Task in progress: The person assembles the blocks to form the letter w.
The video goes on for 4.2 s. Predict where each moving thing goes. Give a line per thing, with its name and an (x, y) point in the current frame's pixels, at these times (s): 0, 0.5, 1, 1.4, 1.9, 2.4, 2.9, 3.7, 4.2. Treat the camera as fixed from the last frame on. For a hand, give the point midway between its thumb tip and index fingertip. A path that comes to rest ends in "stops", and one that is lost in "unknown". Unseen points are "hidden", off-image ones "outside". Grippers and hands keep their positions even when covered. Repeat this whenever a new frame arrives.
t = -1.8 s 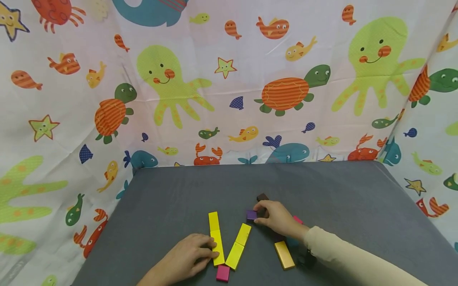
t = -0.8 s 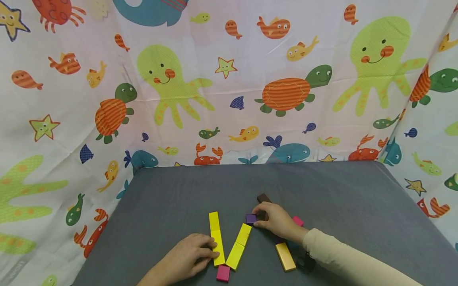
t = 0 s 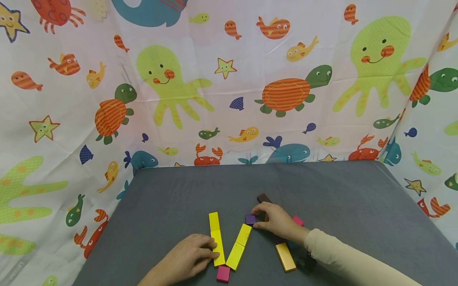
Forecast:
long purple block: hidden (278, 235) (278, 235) (278, 233) (278, 233) (275, 231) (264, 233) stops
right hand: (254, 219) (265, 220) (279, 230) (278, 231) (278, 232) (277, 228) (267, 231) stops

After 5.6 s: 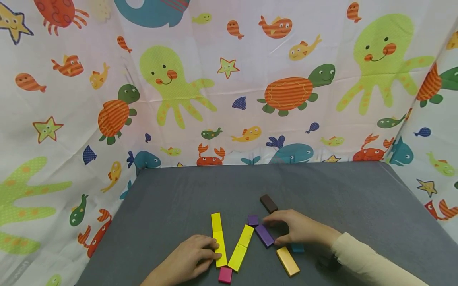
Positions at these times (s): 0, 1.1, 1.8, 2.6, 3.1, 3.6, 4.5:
light orange block: (288, 261) (288, 261) (286, 261) (279, 258) stops
right hand: (269, 231) (289, 259) (287, 257) (281, 255) (280, 254) (280, 253) (283, 247)

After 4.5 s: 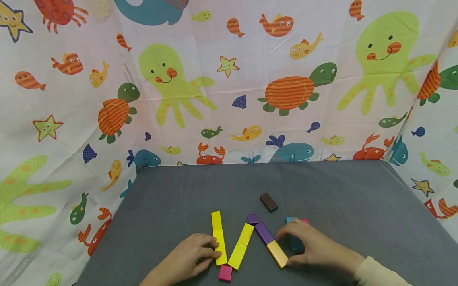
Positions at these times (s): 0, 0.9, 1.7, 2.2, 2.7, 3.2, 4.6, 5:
pink cube: (305, 222) (304, 225) (306, 225) (304, 230) (297, 256) (297, 270) (293, 274) (294, 273)
right hand: (283, 246) (307, 224) (309, 225) (308, 230) (300, 254) (300, 269) (297, 272) (300, 239)

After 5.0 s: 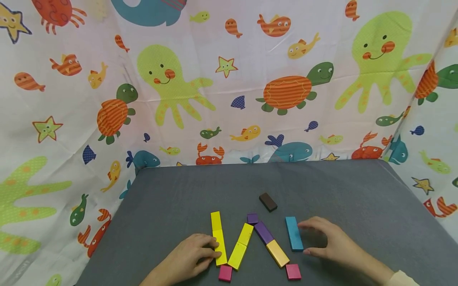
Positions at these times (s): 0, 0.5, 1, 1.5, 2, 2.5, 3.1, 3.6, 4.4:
long blue block: (294, 234) (294, 234) (294, 234) (294, 233) (294, 233) (297, 239) (300, 244) stops

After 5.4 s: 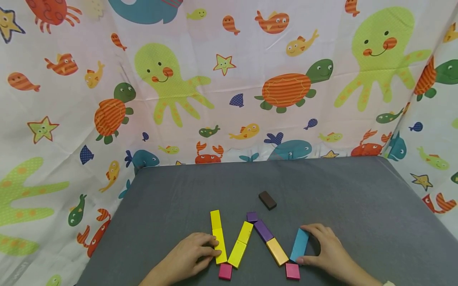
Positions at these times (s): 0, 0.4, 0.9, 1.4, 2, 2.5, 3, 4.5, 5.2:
dark brown block: (267, 199) (267, 199) (267, 199) (267, 199) (267, 199) (267, 200) (271, 200) (308, 220) (306, 220)
right hand: (297, 242) (297, 243) (297, 240) (290, 202) (270, 197) (271, 198) (275, 198) (311, 220) (310, 222)

